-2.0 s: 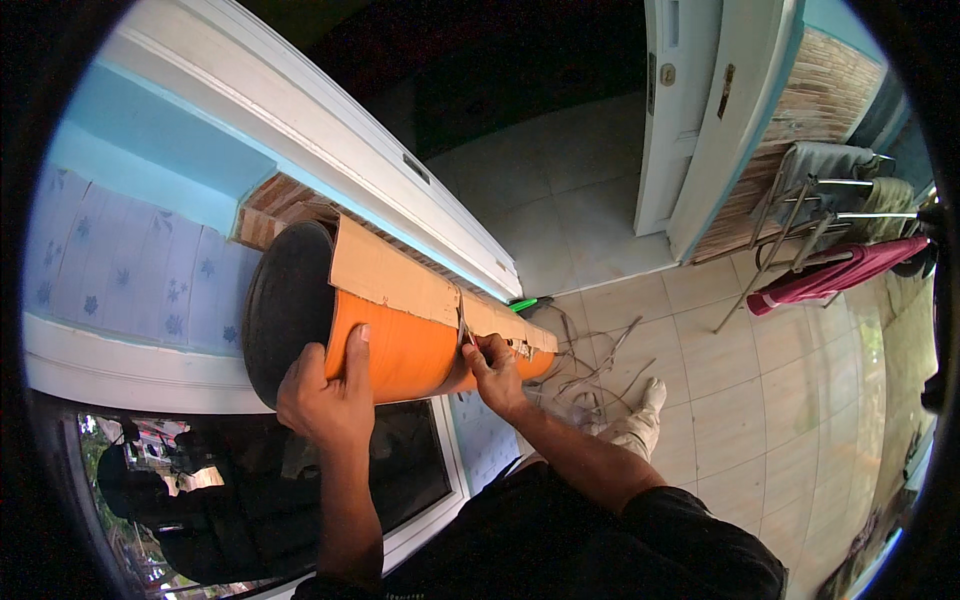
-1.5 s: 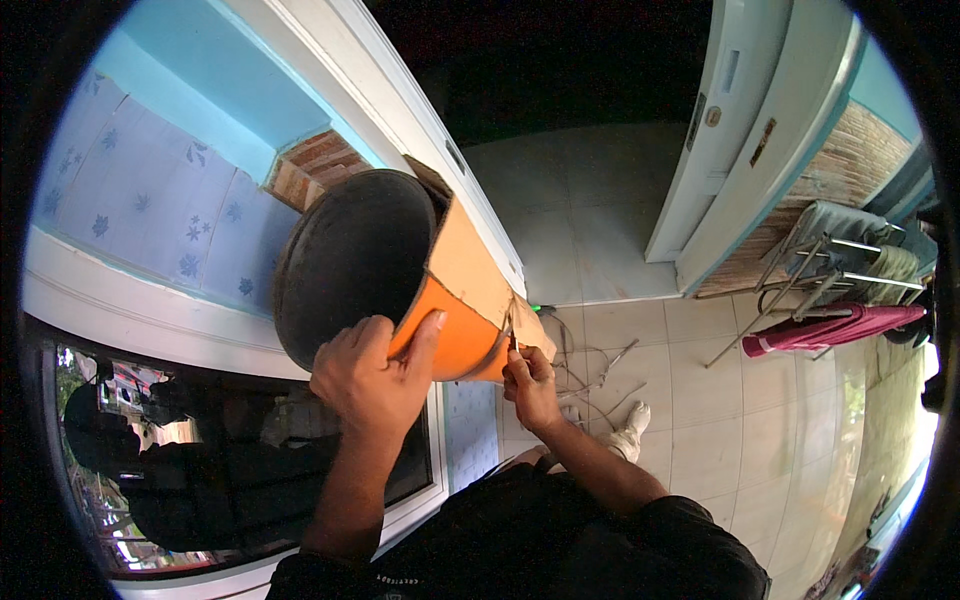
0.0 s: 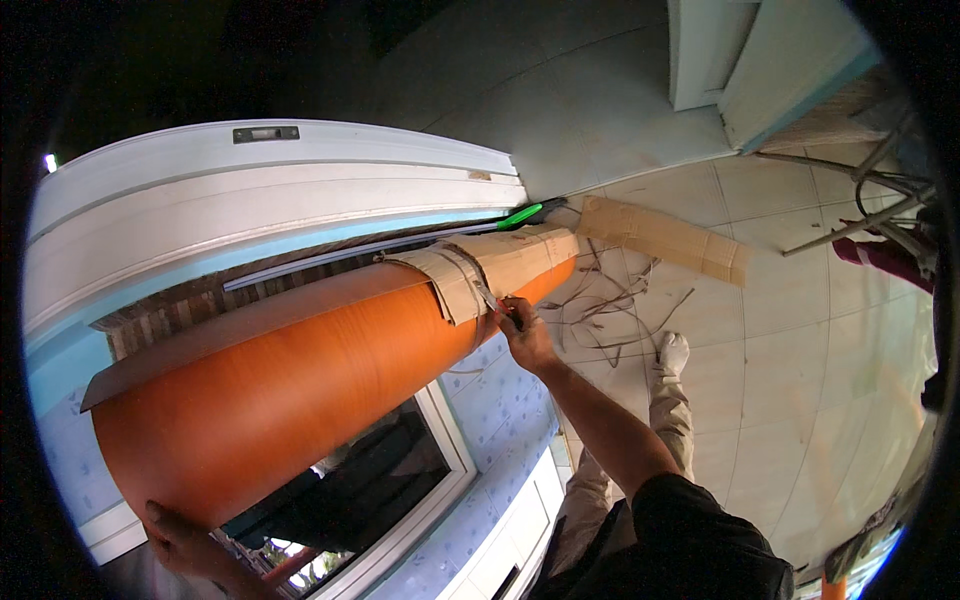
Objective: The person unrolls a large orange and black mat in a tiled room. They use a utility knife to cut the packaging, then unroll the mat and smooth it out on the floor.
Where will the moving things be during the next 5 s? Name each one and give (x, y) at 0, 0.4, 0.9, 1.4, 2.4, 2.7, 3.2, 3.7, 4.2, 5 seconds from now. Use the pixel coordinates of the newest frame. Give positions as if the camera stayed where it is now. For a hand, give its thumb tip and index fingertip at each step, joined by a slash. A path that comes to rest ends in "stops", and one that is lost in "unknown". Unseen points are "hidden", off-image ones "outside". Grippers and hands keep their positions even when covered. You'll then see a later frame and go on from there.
red utility knife: (497, 304) (487, 309) (513, 305) (503, 310) (494, 306) (487, 310) (523, 321) (493, 319) (477, 316) (478, 328)
left hand: (143, 504)/(143, 496) (141, 505)/(143, 505) (131, 475)/(134, 477) (129, 481)/(132, 484) (120, 481)/(120, 483) (123, 475)/(126, 481) (128, 454)/(130, 462) (126, 466)/(130, 467) (124, 466)/(130, 475) (116, 461)/(122, 468)
right hand: (498, 314)/(502, 304) (486, 316)/(489, 313) (520, 311)/(526, 316) (501, 309)/(512, 317) (493, 305)/(495, 318) (489, 312)/(494, 323) (511, 331)/(516, 324) (494, 337)/(502, 328) (477, 332)/(486, 316) (478, 346)/(488, 329)

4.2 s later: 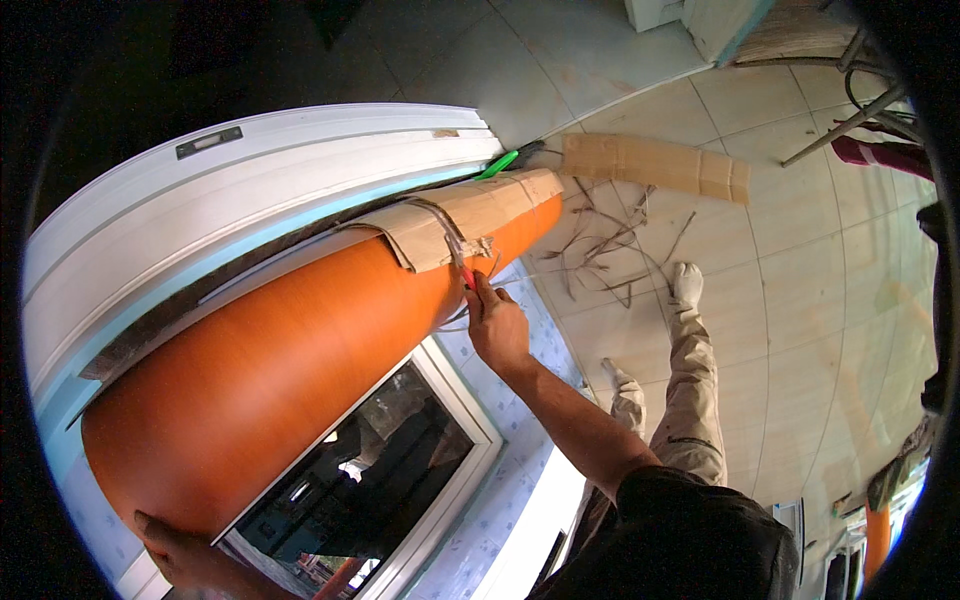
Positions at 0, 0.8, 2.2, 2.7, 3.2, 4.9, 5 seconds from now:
large orange and black rolled mat: (307, 352) (309, 351) hidden hidden (336, 315) outside outside
red utility knife: (466, 276) (470, 289) (536, 226) (542, 225) (709, 265) hidden hidden
long cardboard wrapping strip: (477, 208) (491, 199) hidden hidden (528, 148) hidden hidden
right hand: (469, 293)/(477, 275) (474, 308)/(482, 288) (541, 235)/(543, 231) (555, 239)/(559, 238) (707, 267)/(711, 267) unknown

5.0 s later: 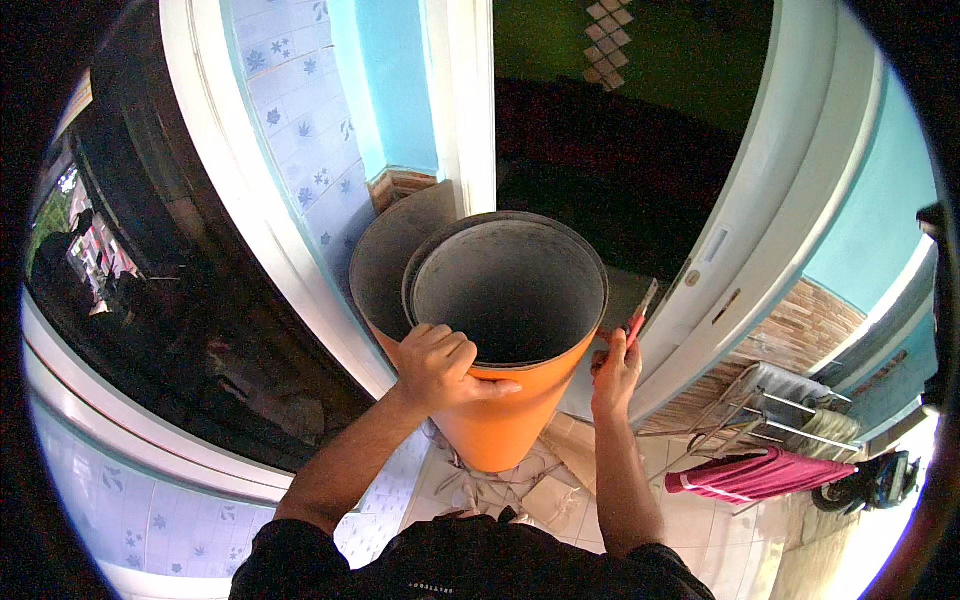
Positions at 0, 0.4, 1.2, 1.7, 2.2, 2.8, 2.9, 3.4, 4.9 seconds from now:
large orange and black rolled mat: (489, 325) (512, 328) (494, 335) (494, 340) (479, 341) (476, 322) (478, 320) (485, 313) (471, 361)
red utility knife: (638, 322) (635, 309) (633, 310) (637, 319) (653, 307) (660, 285) (655, 281) (654, 279) (545, 376)
left hand: (515, 385)/(455, 373) (548, 388)/(494, 386) (518, 389)/(483, 373) (495, 413)/(501, 389) (337, 330)/(341, 325) (340, 261)/(364, 256) (353, 237)/(378, 238) (369, 230)/(385, 232) (235, 431)/(247, 437)
right hand: (623, 332)/(613, 336) (619, 321)/(611, 323) (617, 318)/(608, 326) (618, 325)/(614, 329) (629, 314)/(626, 317) (643, 297)/(637, 297) (643, 292)/(636, 290) (647, 300)/(633, 296) (552, 408)/(546, 367)

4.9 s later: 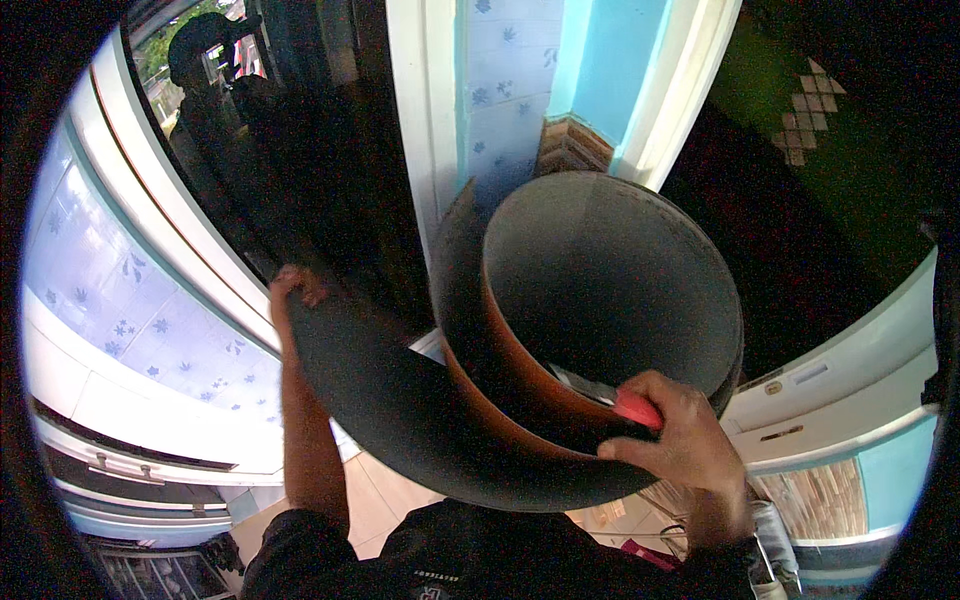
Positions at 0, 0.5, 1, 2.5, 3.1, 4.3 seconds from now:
large orange and black rolled mat: (562, 345) (581, 398) (601, 413) (658, 376) (684, 385) (661, 380)
red utility knife: (622, 403) (754, 333) (735, 335) (749, 231) (666, 400) (664, 428)
left hand: (289, 278)/(297, 289) (211, 441)/(223, 457) (350, 480)/(343, 445) (681, 468)/(645, 475) (680, 482)/(660, 484) (655, 440)/(624, 440)
right hand: (608, 437)/(628, 396) (734, 365)/(738, 362) (719, 367)/(716, 364) (758, 277)/(758, 281) (677, 409)/(669, 406) (674, 437)/(666, 434)

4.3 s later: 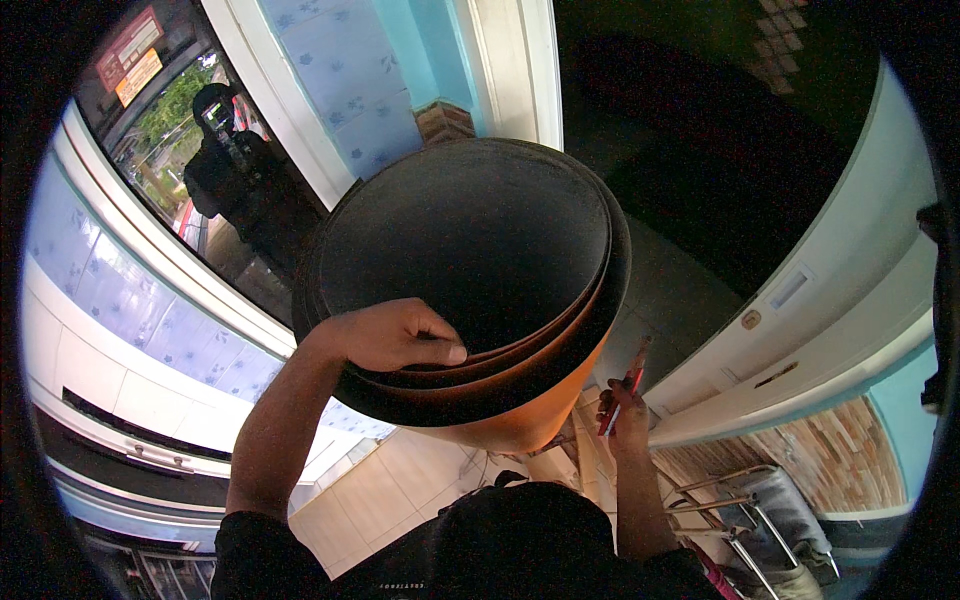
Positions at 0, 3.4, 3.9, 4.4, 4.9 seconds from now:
large orange and black rolled mat: (471, 297) (575, 438) (460, 307) (437, 287) (466, 276)
red utility knife: (630, 382) (618, 468) stops
left hand: (463, 358)/(452, 364) (390, 347)/(387, 322) (399, 353)/(395, 345) (348, 245)/(346, 231) (354, 240)/(352, 221)

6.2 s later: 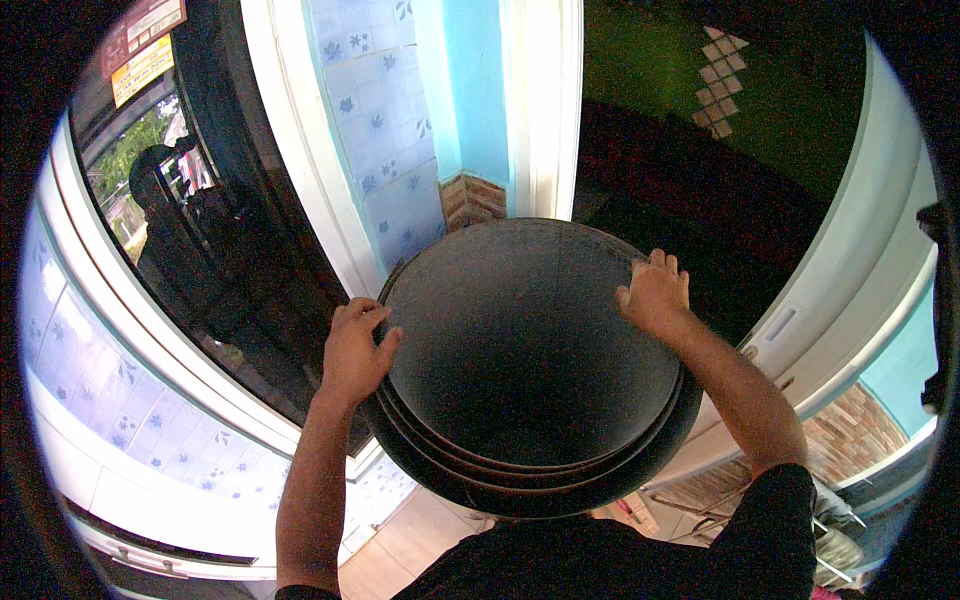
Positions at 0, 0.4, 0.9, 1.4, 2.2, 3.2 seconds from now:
large orange and black rolled mat: (531, 367) (532, 368) (531, 369) (536, 365) (581, 306) (498, 311)
left hand: (396, 335)/(385, 312) (397, 333)/(385, 312) (393, 333)/(384, 314) (414, 412)/(409, 352) (229, 368)/(230, 350) (312, 594)/(238, 456)
right hand: (624, 294)/(642, 270) (626, 288)/(639, 273) (623, 305)/(634, 290) (680, 249)/(690, 237) (707, 80)/(684, 120) (648, 472)/(705, 415)

